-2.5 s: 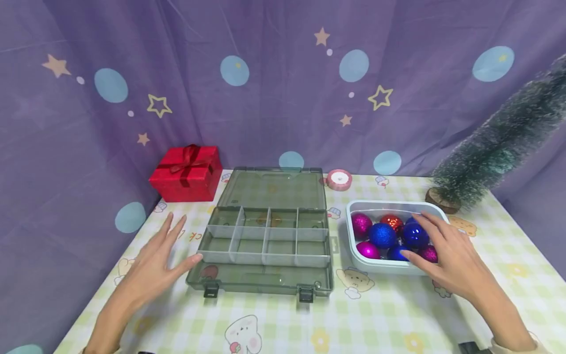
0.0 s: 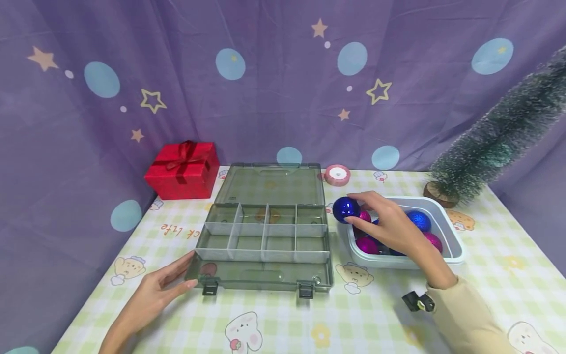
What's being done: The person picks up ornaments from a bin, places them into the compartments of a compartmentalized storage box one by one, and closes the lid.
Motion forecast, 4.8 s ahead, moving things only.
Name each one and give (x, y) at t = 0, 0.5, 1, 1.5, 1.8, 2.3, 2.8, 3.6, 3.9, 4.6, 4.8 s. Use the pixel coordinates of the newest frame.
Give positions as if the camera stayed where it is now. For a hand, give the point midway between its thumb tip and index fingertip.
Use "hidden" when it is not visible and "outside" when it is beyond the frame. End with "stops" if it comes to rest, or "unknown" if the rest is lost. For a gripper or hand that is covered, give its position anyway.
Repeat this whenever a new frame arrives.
shiny dark blue ornament: (346, 209) (326, 208) (314, 209) (308, 220) stops
glittery blue ornament: (383, 231) (383, 231) (383, 231) (383, 231) (383, 231) (383, 231) (383, 231) (382, 231) (383, 231) (380, 220) (376, 215)
right hand: (342, 210) (319, 206) (307, 207) (315, 206) (337, 208) (368, 212) (376, 222) (372, 230) (372, 229) (374, 218) (370, 214)

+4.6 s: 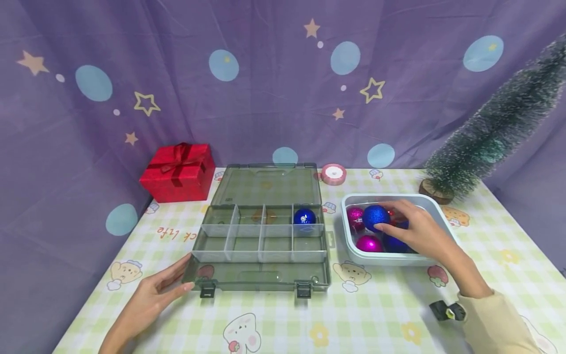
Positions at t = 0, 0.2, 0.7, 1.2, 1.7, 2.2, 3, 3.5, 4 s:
glittery blue ornament: (376, 218) (371, 213) (356, 208) (335, 204) (314, 205) (296, 205) (284, 208) (277, 218) (277, 218)
right hand: (370, 216) (366, 212) (353, 207) (332, 202) (310, 202) (290, 202) (278, 206) (288, 205) (322, 202)

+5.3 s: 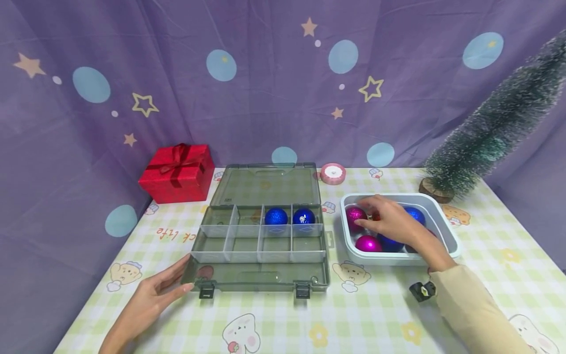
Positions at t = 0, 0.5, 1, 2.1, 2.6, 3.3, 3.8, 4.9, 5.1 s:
glittery magenta ornament: (356, 217) (356, 218) (356, 218) (357, 206) (344, 202) (322, 203) (298, 201) (259, 202) (254, 204)
right hand: (350, 214) (347, 217) (347, 218) (353, 205) (338, 201) (315, 200) (291, 199) (252, 200) (247, 201)

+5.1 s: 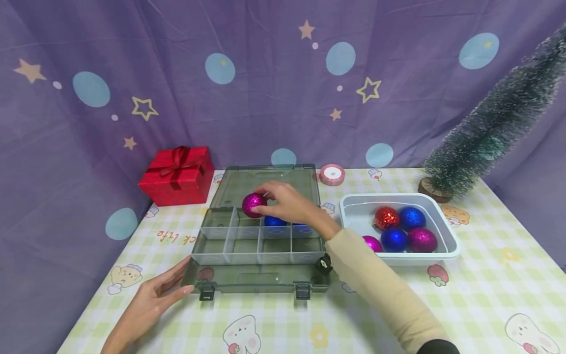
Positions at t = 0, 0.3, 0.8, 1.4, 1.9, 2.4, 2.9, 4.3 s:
glittery magenta ornament: (254, 206) (251, 205) (246, 222) stops
right hand: (247, 203) (243, 202) (242, 201) (278, 195) (324, 194) (362, 203) (382, 209) (367, 218)

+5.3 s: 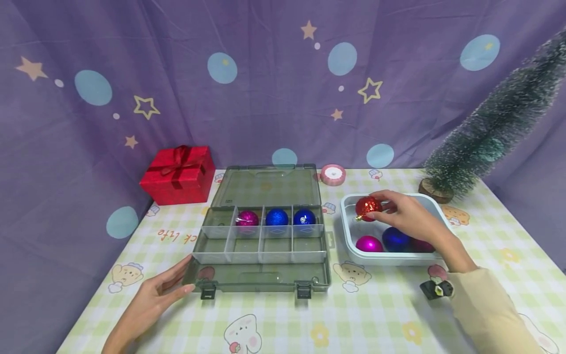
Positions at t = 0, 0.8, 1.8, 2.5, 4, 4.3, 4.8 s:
red ornament with gold dots: (368, 208) (338, 199) (294, 194) (266, 197) (226, 205) (225, 206) (223, 220)
right hand: (362, 207) (333, 197) (287, 192) (259, 193) (218, 203) (217, 204) (231, 201)

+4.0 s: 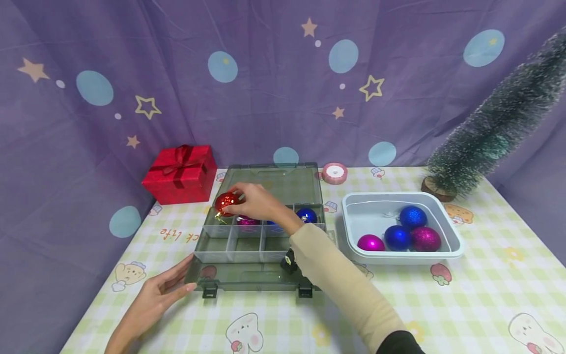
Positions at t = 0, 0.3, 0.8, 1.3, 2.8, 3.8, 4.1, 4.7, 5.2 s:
red ornament with gold dots: (227, 205) (226, 205) (224, 219) stops
smooth pink ornament: (371, 244) (371, 244) (371, 244) (371, 244) (371, 244) (365, 242) (364, 241) (363, 235) (362, 222)
right hand: (219, 203) (218, 203) (232, 200) (260, 198) (365, 223) (357, 241) (356, 243) (356, 233) (358, 219)

